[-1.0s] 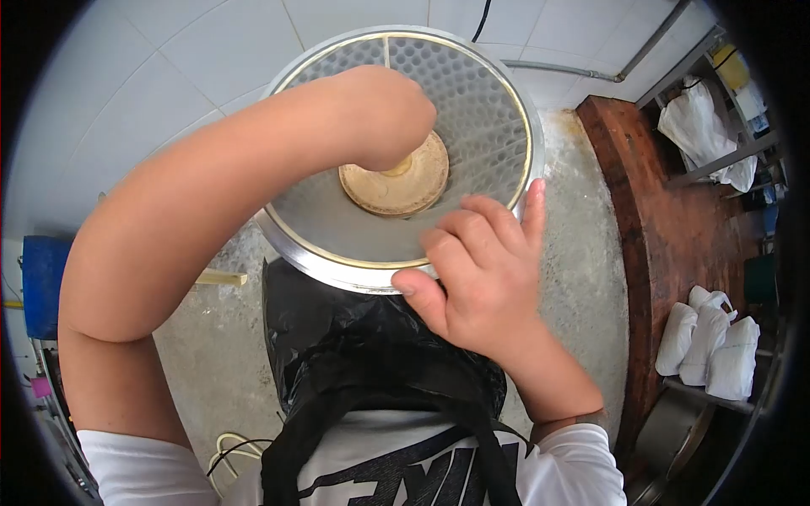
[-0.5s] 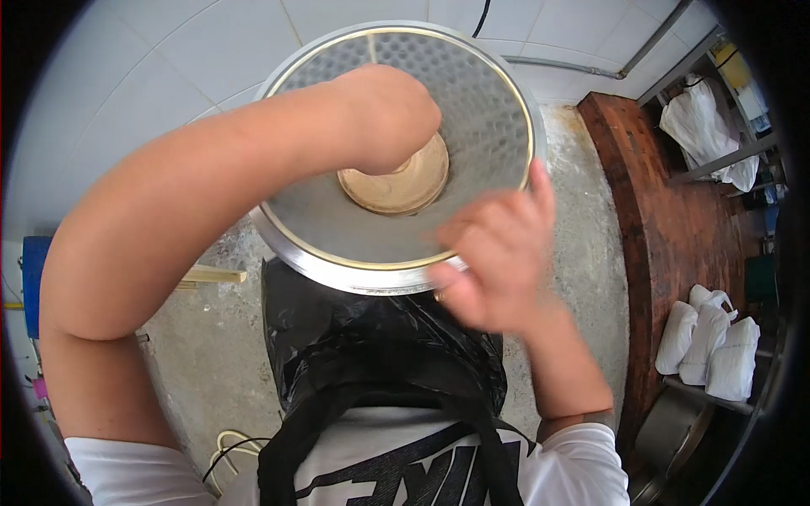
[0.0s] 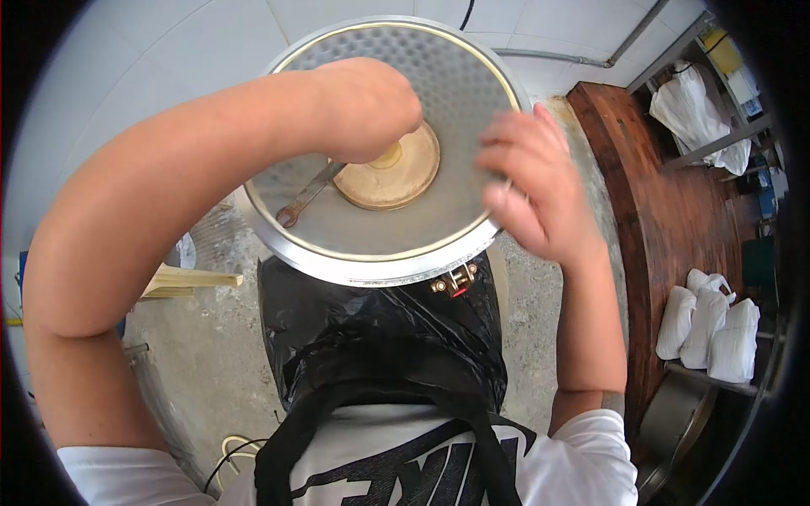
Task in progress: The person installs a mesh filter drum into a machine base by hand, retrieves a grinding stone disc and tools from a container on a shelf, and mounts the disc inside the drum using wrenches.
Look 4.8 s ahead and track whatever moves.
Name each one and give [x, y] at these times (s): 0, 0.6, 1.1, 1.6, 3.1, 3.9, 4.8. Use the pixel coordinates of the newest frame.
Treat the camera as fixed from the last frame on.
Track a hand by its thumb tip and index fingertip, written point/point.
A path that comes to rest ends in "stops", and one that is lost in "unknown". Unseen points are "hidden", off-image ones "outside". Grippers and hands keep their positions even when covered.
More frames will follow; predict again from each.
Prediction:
steel wrench: [316, 186] [313, 172] [352, 142] [350, 129] [355, 138] stops
left hand: [364, 134]/[368, 131] [371, 132]/[374, 129] [339, 153]/[323, 147] [332, 132]/[317, 132] [339, 136]/[313, 145] [338, 136]/[313, 138] [344, 151]/[312, 150]
right hand: [477, 195]/[491, 164] [447, 205]/[468, 201] [413, 233]/[447, 205] [445, 229]/[448, 173] [352, 319]/[383, 238] [465, 180]/[497, 187] [462, 153]/[489, 150]

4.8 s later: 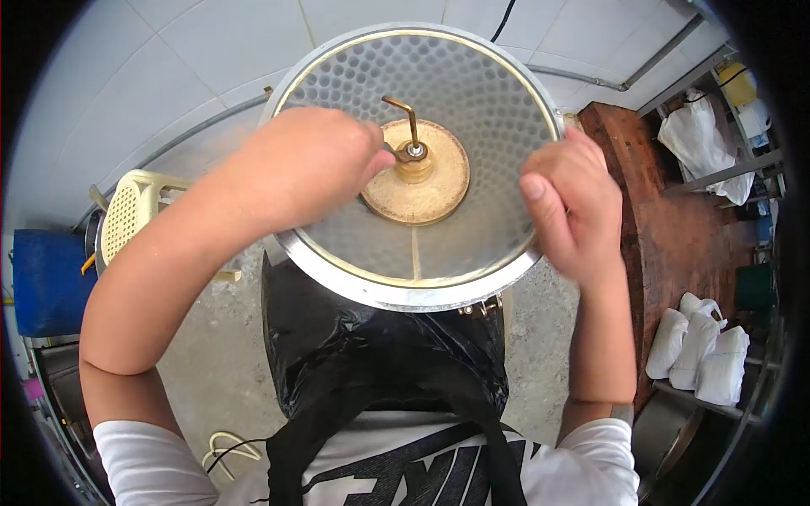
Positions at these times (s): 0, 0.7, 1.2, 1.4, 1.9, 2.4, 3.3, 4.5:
round metal mesh filter drum: [415, 157] [421, 156] [418, 159] [419, 160] [424, 161] [430, 148] stops
steel wrench: [395, 153] [396, 152] [388, 139] [394, 137] [340, 74] [292, 172] outside hidden
L-shaped hex key: [410, 116] [410, 116] [410, 116] [410, 116] [410, 116] [371, 141] [400, 168] hidden
left hand: [386, 166]/[350, 161] [388, 171]/[351, 164] [372, 160]/[350, 132] [372, 169]/[354, 141] [302, 82]/[291, 76] [255, 201]/[264, 252] outside unknown
right hand: [514, 188]/[538, 186] [491, 250]/[520, 246] [446, 284]/[479, 274] [428, 316]/[463, 260] [364, 295]/[415, 232] [450, 155]/[439, 96] [407, 201]/[407, 198] unknown

